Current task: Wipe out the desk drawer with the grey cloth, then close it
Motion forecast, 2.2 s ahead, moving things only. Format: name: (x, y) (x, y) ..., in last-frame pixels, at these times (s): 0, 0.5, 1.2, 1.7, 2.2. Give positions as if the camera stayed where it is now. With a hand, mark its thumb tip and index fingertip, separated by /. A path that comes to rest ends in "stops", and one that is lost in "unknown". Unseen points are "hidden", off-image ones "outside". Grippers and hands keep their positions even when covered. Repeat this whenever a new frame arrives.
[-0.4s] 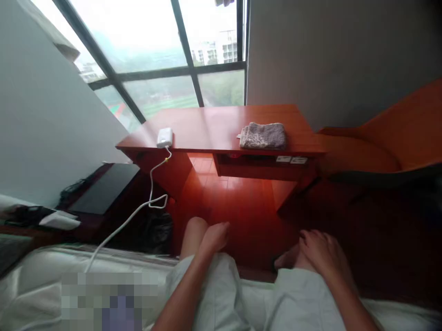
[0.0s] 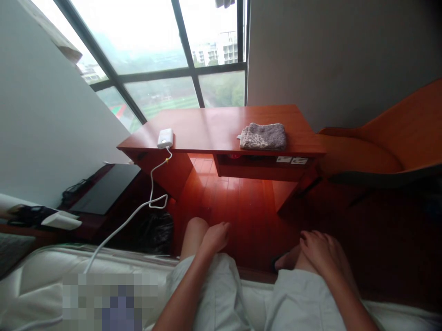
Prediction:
left hand: (225, 233)/(230, 230) (225, 233)/(229, 232) (225, 232)/(229, 231) (225, 232)/(231, 230) (237, 219)/(243, 215)
right hand: (306, 238)/(302, 236) (305, 238)/(302, 236) (304, 237)/(302, 236) (298, 232)/(296, 231) (276, 194)/(279, 192)

